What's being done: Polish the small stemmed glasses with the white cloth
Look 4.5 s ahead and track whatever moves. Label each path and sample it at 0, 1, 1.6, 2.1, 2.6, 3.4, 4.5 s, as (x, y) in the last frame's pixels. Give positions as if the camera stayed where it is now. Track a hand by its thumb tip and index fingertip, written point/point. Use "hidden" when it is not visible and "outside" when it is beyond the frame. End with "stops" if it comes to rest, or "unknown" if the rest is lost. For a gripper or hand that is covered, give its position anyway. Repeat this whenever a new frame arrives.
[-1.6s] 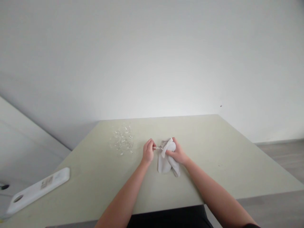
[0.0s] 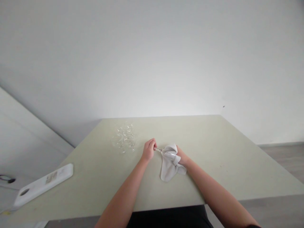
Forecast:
white cloth: (171, 161) (170, 154) (168, 157) (170, 164) hidden hidden (174, 183)
small stemmed glass: (166, 153) (165, 142) (163, 144) (165, 146) (164, 144) (160, 142) (173, 133)
left hand: (156, 141)/(156, 148) (156, 138)/(157, 145) (166, 146)/(162, 140) (165, 147)/(166, 138) (166, 148)/(166, 140) (162, 146)/(160, 133) (178, 136)/(172, 127)
right hand: (165, 157)/(167, 155) (171, 144)/(165, 146) (164, 153)/(164, 154) (164, 156)/(163, 156) unknown

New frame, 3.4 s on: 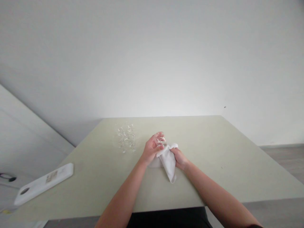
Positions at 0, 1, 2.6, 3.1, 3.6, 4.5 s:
white cloth: hidden (174, 184) hidden hidden (169, 160) (171, 161)
small stemmed glass: (161, 142) (174, 133) (183, 132) stops
small stemmed glass: (132, 142) (132, 142) (132, 142) (132, 144) (164, 150) (163, 151)
left hand: (163, 147)/(160, 133) (178, 137)/(173, 127) (141, 155)/(136, 155) (140, 148)/(136, 146) (159, 150)/(159, 151) (154, 144)/(156, 152)

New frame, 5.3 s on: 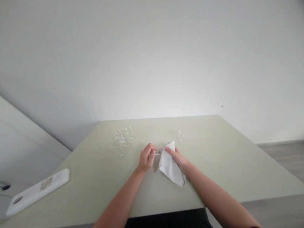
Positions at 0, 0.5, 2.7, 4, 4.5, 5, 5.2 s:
white cloth: (170, 165) (172, 165) (168, 168) hidden (170, 158) (166, 171) (168, 173)
small stemmed glass: (164, 153) (165, 153) (162, 155) (160, 148) (174, 139) (159, 150) (160, 150)
left hand: (155, 151)/(156, 152) (154, 149)/(154, 154) (149, 145)/(149, 154) (148, 142)/(149, 149) (159, 149)/(159, 149) (160, 153)/(158, 146) (158, 153)/(162, 144)
right hand: (165, 148)/(165, 149) (164, 151)/(166, 149) (163, 159)/(163, 159) unknown

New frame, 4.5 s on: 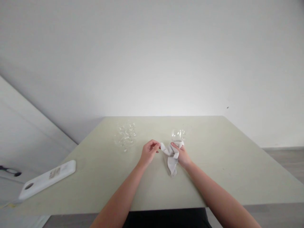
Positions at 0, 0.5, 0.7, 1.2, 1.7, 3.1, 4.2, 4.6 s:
white cloth: (172, 156) (168, 168) (170, 170) (167, 168) (164, 166) (171, 179) (164, 159) (165, 158)
small stemmed glass: (177, 137) (161, 147) (163, 148) (161, 147) (158, 145) (183, 138) (187, 137) (187, 137)
left hand: (162, 146)/(161, 146) (162, 150)/(161, 143) (161, 150)/(165, 141) (162, 150)/(163, 141) (159, 147)/(160, 139) (189, 145)/(185, 133) (132, 139)/(110, 137) (127, 137)/(114, 139)
right hand: (170, 144)/(170, 147) (162, 159)/(163, 160) (162, 158)/(161, 160) (161, 158)/(161, 157) (161, 155)/(160, 155) (165, 170)/(161, 170) (168, 159)/(164, 156) (168, 146)/(166, 146)

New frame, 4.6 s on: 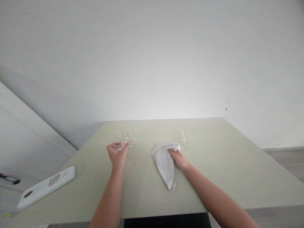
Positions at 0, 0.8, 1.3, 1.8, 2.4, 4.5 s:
white cloth: (165, 162) (170, 165) (171, 165) (171, 164) (172, 164) (169, 168)
small stemmed glass: (120, 146) (164, 153) (165, 153) (165, 153) (166, 153) (163, 155)
left hand: (127, 142)/(114, 143) (161, 157)/(163, 149) (154, 149)/(156, 153) (156, 149)/(156, 152) (156, 152)/(157, 151) unknown
right hand: (168, 150)/(166, 149) (167, 152)/(167, 149) (166, 152)/(167, 149) (166, 152)/(168, 148) (167, 151)/(167, 149) (164, 163)/(161, 152)

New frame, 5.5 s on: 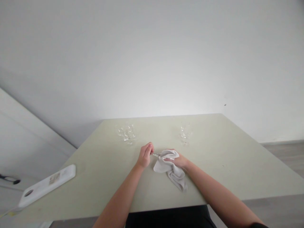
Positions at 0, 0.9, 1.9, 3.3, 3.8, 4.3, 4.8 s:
white cloth: (171, 167) (173, 168) (171, 152) (165, 166) (166, 166) (166, 166) (167, 158)
small stemmed glass: (164, 157) (164, 156) (176, 139) (160, 149) (161, 149) (161, 150) (153, 144)
left hand: (152, 145)/(152, 154) (153, 144)/(152, 152) (163, 151)/(162, 154) (161, 152)/(160, 142) (161, 152)/(160, 142) (161, 154)/(163, 144) (152, 144)/(152, 136)
right hand: (163, 160)/(161, 158) (163, 154)/(161, 157) (168, 147)/(166, 147) (160, 163)/(158, 159) (161, 162)/(159, 158) (161, 163)/(159, 158) (165, 149)/(162, 150)

